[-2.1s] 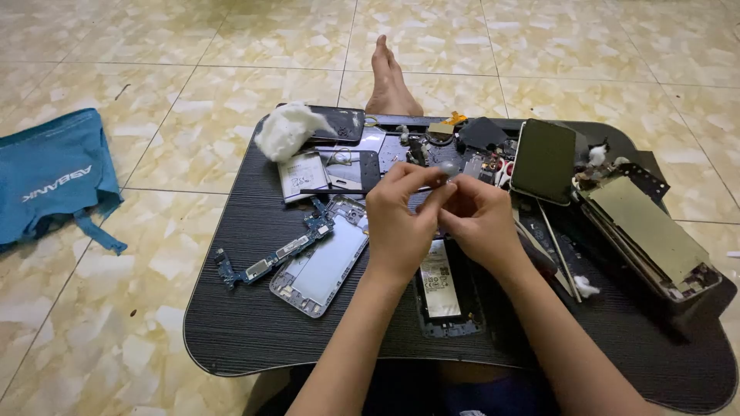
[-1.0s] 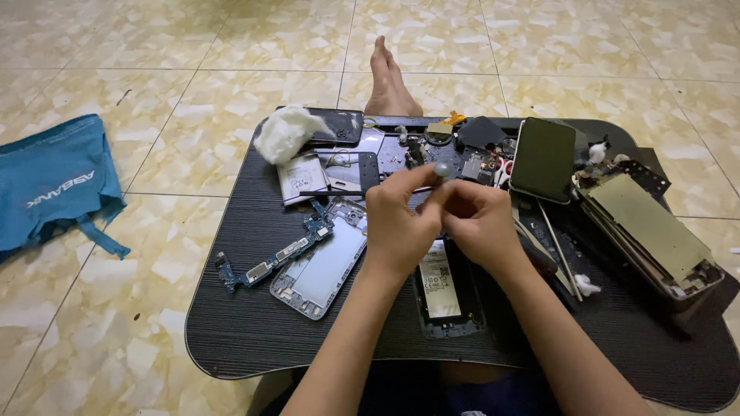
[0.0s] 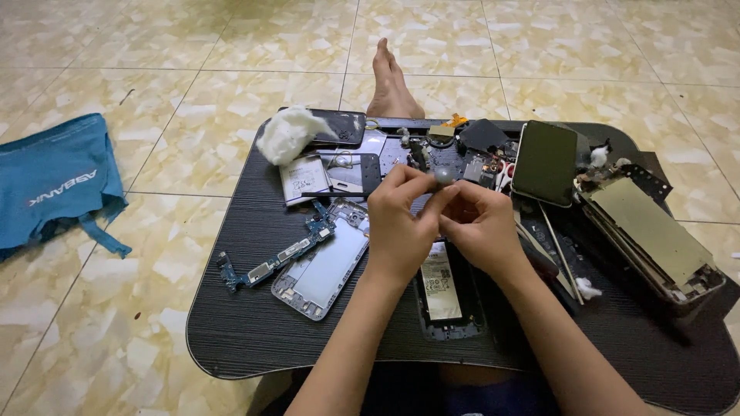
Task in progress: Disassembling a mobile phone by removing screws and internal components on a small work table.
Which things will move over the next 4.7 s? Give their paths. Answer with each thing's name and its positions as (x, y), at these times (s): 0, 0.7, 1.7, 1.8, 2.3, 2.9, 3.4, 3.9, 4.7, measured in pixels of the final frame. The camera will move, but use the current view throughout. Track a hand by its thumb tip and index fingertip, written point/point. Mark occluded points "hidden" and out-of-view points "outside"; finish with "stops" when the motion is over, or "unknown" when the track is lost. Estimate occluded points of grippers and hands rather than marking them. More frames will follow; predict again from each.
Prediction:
left hand: (451, 188)/(450, 184) (443, 180)/(443, 177) (444, 181)/(446, 171) (444, 181)/(446, 171) (450, 183)/(447, 176) (454, 186)/(446, 171) (443, 184)/(444, 169) (445, 177)/(446, 171) (402, 209)/(405, 191)
right hand: (431, 212)/(431, 207) (432, 215)/(431, 207) (430, 202)/(429, 201) (432, 205)/(432, 201) (433, 206)/(436, 206) (433, 197)/(437, 198) (432, 203)/(429, 204) (427, 203)/(428, 197) (433, 205)/(442, 203)

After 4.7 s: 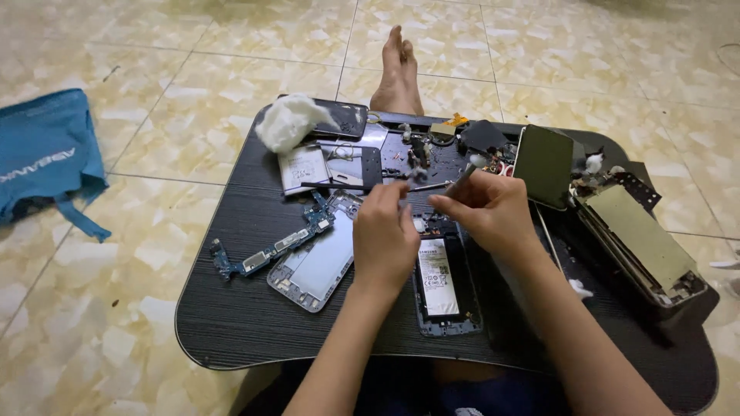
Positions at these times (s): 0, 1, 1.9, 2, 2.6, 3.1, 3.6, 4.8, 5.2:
small silver precision screwdriver: (456, 186) (458, 188) (457, 188) (456, 189) (446, 187) (440, 180) (440, 183) (433, 185) (431, 178)
left hand: (405, 205)/(409, 188) (404, 231)/(416, 228) (405, 232)/(417, 228) (405, 232)/(418, 228) (454, 199)/(440, 184) (449, 184)/(442, 179) (450, 186)/(447, 185) (450, 186)/(444, 183) (447, 185)/(444, 176)
right hand: (436, 204)/(444, 202) (440, 193)/(443, 196) (438, 196)/(443, 198) (436, 196)/(442, 199) (426, 197)/(435, 205) (427, 204)/(430, 205) (431, 207)/(429, 203) (427, 215)/(433, 222) (430, 212)/(423, 209)

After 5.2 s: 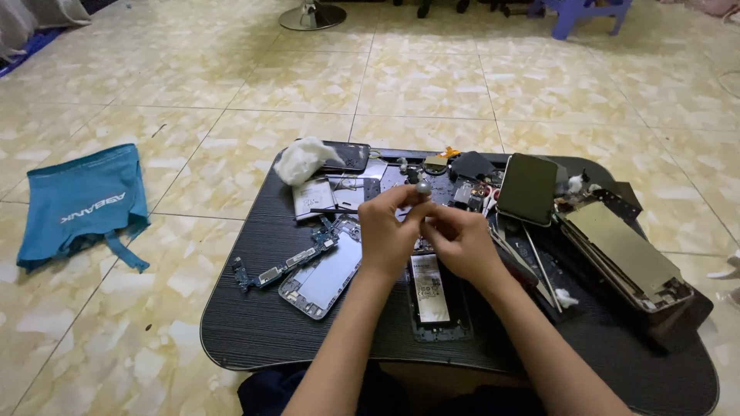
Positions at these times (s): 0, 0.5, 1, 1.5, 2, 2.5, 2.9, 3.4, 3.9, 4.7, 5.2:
small silver precision screwdriver: (421, 196) (433, 200) (435, 204) (428, 200) (438, 205) (416, 203) (417, 207) (427, 209) (426, 217) (418, 220) (417, 221)
left hand: (433, 201)/(430, 193) (439, 210)/(438, 195) (443, 214)/(434, 195) (430, 206)/(436, 199) (444, 207)/(441, 204) (426, 208)/(424, 201) (419, 208)/(417, 198) (428, 213)/(428, 205) (432, 224)/(429, 222) (427, 233)/(419, 228) (423, 231)/(416, 229)
right hand: (423, 227)/(417, 224) (426, 227)/(425, 227) (432, 218)/(424, 220) (429, 224)/(426, 216) (436, 215)/(432, 222) (425, 227)/(417, 219) (419, 226)/(418, 216) (422, 232)/(419, 224) (422, 244)/(421, 244) (416, 245)/(415, 243) (409, 250)/(405, 246)

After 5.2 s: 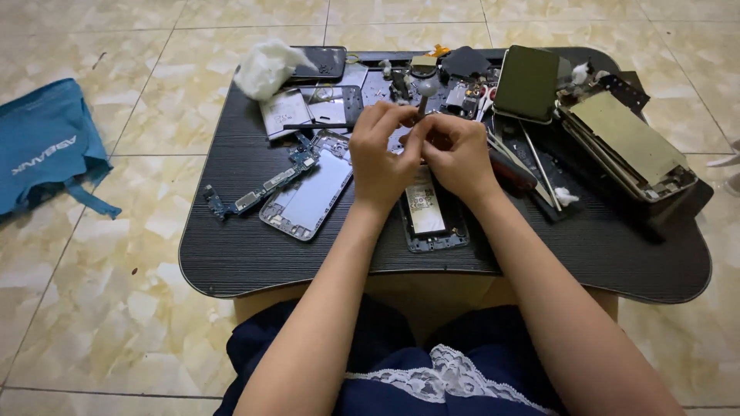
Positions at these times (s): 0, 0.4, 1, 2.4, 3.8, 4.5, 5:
left hand: (429, 115)/(423, 114) (420, 114)/(418, 111) (423, 113)/(424, 102) (409, 146)/(404, 125) (415, 149)/(402, 124) (418, 190)/(397, 151) (417, 193)/(397, 154)
right hand: (414, 144)/(410, 140) (414, 140)/(407, 132) (416, 138)/(407, 134) (406, 140)/(412, 130) (411, 123)/(408, 111) (411, 138)/(409, 118) (406, 143)/(406, 121)

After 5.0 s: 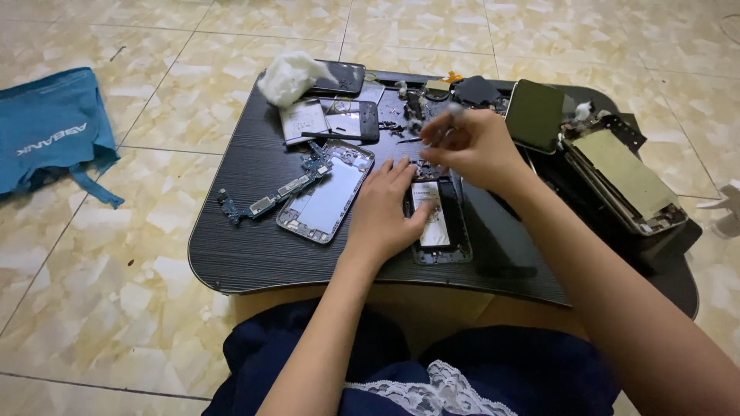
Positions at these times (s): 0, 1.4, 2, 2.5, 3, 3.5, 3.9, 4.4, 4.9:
small silver precision screwdriver: (438, 139) (502, 175) (498, 178) (495, 178) (494, 178) (501, 175) (509, 188) (499, 209) (511, 192)
left hand: (431, 206)/(414, 168) (429, 182)/(415, 159) (432, 178)/(423, 163) (432, 179)/(418, 167) (438, 179)/(419, 166) (438, 178)/(424, 162) (390, 204)/(397, 192) (399, 210)/(407, 204) (395, 219)/(399, 201)
right hand: (425, 158)/(426, 137) (514, 154)/(504, 170) (504, 159)/(495, 169) (504, 158)/(494, 170) (506, 158)/(496, 169) (510, 156)/(499, 166) (495, 170)/(488, 161) (485, 200)/(477, 195) (503, 199)/(500, 187)

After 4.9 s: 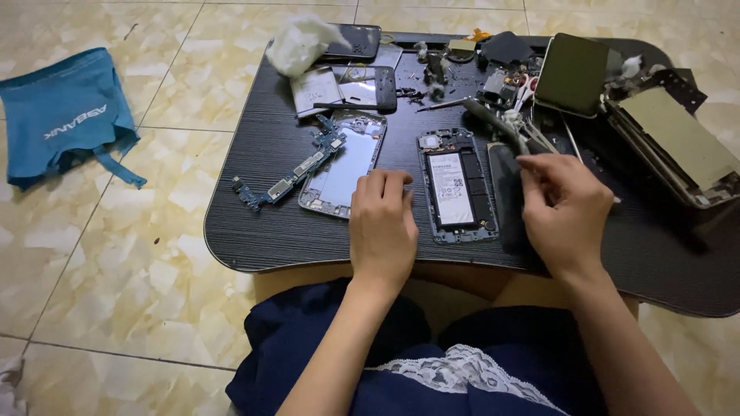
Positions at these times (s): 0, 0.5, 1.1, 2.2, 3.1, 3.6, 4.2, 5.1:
small silver precision screwdriver: (534, 164) (532, 117) (531, 125) stops
dark phone chassis with silver battery: (456, 186) (456, 186) (456, 186) (448, 183) (453, 172) (456, 170) (463, 172) (488, 163)
left hand: (406, 199)/(409, 180) (432, 159)/(424, 140) (393, 179)/(407, 152) (418, 164)/(406, 158) (415, 160)/(422, 156) (416, 158)/(425, 154) (437, 157)/(436, 152) (465, 188)/(456, 180)
right hand: (526, 172)/(521, 158) (537, 132)/(537, 112) (425, 252)/(454, 167) (437, 239)/(450, 190) (476, 187)/(471, 161) (477, 179)/(472, 158) (476, 173)/(477, 162) (498, 151)/(495, 154)

